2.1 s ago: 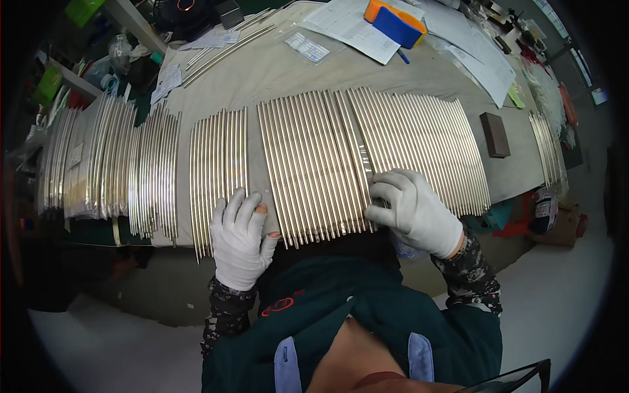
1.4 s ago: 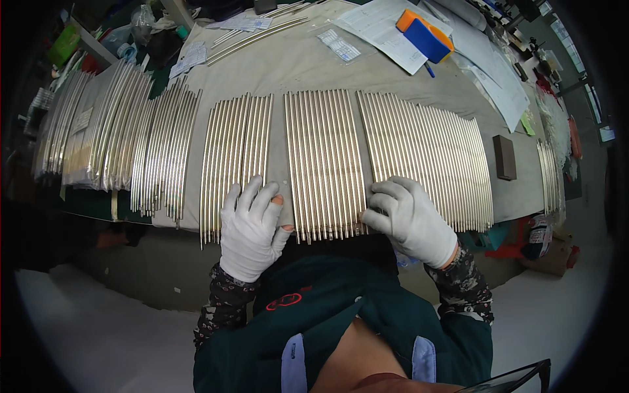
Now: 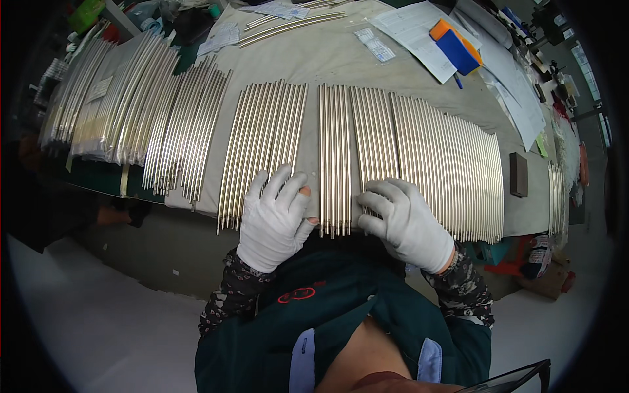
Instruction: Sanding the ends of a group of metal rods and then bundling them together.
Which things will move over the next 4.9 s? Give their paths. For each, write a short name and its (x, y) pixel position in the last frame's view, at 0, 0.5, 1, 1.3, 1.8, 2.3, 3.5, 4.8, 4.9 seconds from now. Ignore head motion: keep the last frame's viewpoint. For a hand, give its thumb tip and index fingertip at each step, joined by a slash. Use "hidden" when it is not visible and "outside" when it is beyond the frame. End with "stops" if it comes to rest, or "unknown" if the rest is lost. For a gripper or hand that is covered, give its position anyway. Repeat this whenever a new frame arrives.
brown sanding block: (519, 175) (519, 175) (519, 175) (519, 175) (509, 169) (515, 181) (489, 213) (492, 210) (490, 192)
large group of metal rods: (403, 165) (402, 164) (406, 165) (419, 171) (433, 176) (426, 174) (416, 174) stops
left hand: (324, 218)/(302, 188) (325, 219)/(304, 189) (305, 217)/(300, 191) (325, 218)/(318, 181) (412, 188)/(417, 144) (463, 173)/(478, 161) (434, 169)/(458, 142) (443, 170)/(461, 141) (443, 171)/(462, 142)
right hand: (376, 225)/(362, 213) (362, 224)/(350, 215) (336, 240)/(327, 222) (404, 240)/(411, 212) (500, 180)/(521, 172) (506, 190)/(522, 183) (468, 231)/(488, 206) (476, 227)/(494, 203) (474, 208)/(490, 184)

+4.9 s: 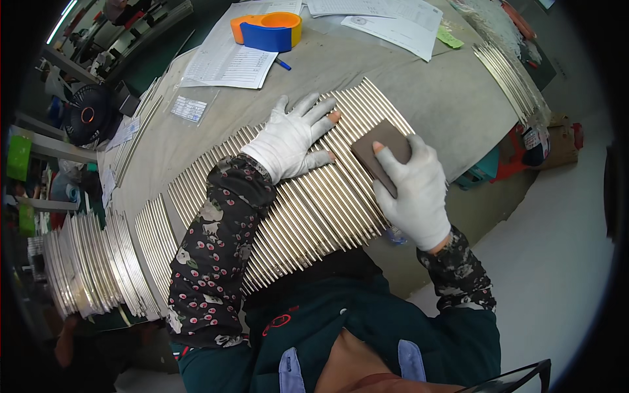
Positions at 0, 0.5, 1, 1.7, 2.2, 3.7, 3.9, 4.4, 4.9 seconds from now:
brown sanding block: (383, 155) (392, 165) (463, 179) (441, 185) (412, 181) (420, 205) (417, 205) (408, 211) (401, 223)
large group of metal rods: (300, 187) (298, 186) (310, 176) (310, 180) (308, 182) stops
left hand: (330, 161)/(335, 114) (330, 156)/(330, 111) (339, 148)/(339, 105) (337, 163)/(346, 120) (337, 167)/(340, 122) (344, 156)/(346, 114) (346, 162)/(346, 109) (328, 180)/(337, 135) (323, 185)/(329, 138)
right hand: (384, 179)/(381, 144) (391, 190)/(387, 156) (452, 197)/(464, 168) (429, 207)/(442, 173) (403, 204)/(406, 168) (417, 224)/(419, 192) (412, 226)/(419, 193) (406, 233)/(407, 200) (393, 242)/(398, 211)

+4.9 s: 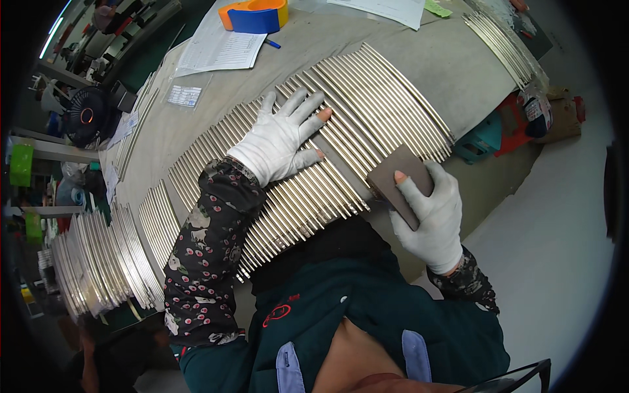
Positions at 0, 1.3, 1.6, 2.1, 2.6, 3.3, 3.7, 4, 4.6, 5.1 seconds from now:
brown sanding block: (402, 184) (400, 180) (377, 166) (411, 185) (379, 164) (378, 171) (360, 150) (419, 177) (393, 184) (377, 176)
right hand: (398, 210)/(400, 175) (398, 206)/(398, 171) (378, 194)/(375, 157) (405, 215)/(406, 178) (379, 193)/(377, 156) (379, 200)/(376, 162) (364, 176)/(359, 142) (410, 207)/(415, 172) (388, 213)/(392, 176) (373, 199)/(370, 163)

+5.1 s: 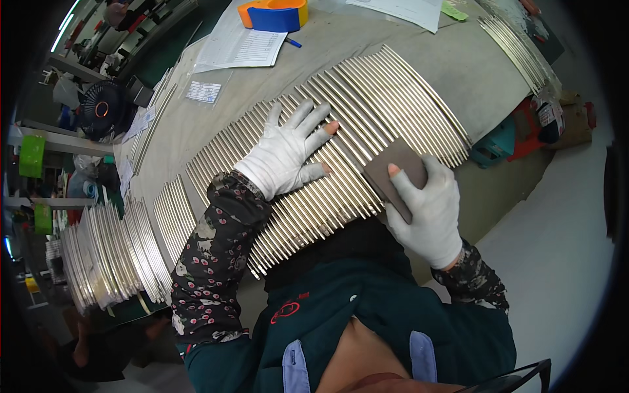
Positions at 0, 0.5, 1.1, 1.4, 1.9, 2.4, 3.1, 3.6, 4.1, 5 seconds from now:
brown sanding block: (396, 177) (431, 188) (430, 181) (433, 176) (422, 189) (393, 184) (389, 184) (370, 162) (407, 175) (392, 199)
left hand: (329, 172)/(332, 122) (339, 163)/(346, 112) (342, 166)/(344, 116) (348, 163)/(349, 111) (326, 173)/(331, 124) (325, 175)/(327, 127) (331, 170)/(334, 123) unknown
right hand: (391, 199)/(390, 164) (423, 214)/(432, 178) (421, 208)/(431, 172) (424, 203)/(433, 168) (417, 216)/(425, 180) (390, 213)/(389, 175) (385, 209)/(385, 173) (369, 187)/(366, 151) (401, 201)/(406, 165) (389, 225)/(392, 191)

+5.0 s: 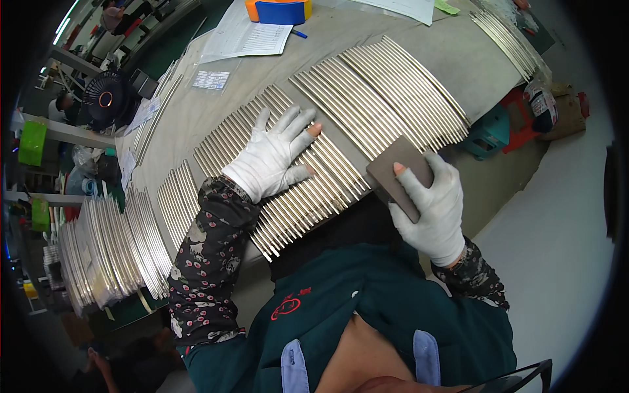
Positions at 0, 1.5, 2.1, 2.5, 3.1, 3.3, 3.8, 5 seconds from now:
brown sanding block: (401, 176) (397, 176) (420, 179) (419, 182) (388, 184) (367, 172) (362, 169) (382, 190)
left hand: (315, 176)/(318, 125) (333, 166)/(336, 113) (341, 161)/(341, 106) (275, 180)/(270, 125) (305, 162)/(304, 117) (305, 162)/(307, 118) (305, 162)/(304, 118) (300, 168)/(297, 120)
right hand: (400, 203)/(402, 167) (394, 201)/(393, 161) (416, 207)/(420, 168) (416, 208)/(419, 170) (387, 213)/(387, 174) (364, 199)/(360, 160) (362, 194)/(357, 155) (386, 217)/(379, 178)

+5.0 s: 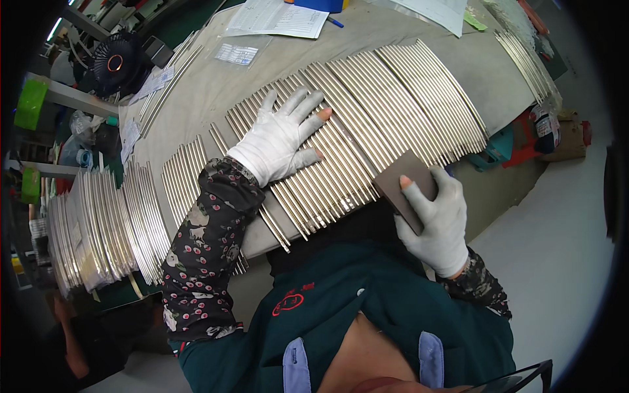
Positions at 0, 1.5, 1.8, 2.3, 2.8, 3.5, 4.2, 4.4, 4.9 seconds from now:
brown sanding block: (406, 189) (413, 146) (376, 144) (344, 112) (399, 144) (348, 118) (447, 162) (445, 166) (424, 161)
left hand: (322, 157)/(324, 108) (310, 138)/(308, 81) unknown
right hand: (405, 215)/(407, 176) (407, 173)/(416, 135) (373, 172)/(374, 130) (344, 137)/(342, 98) (395, 173)/(399, 131) (349, 143)/(346, 104) (438, 186)/(450, 147) (436, 188)/(448, 151) (413, 188)/(425, 145)

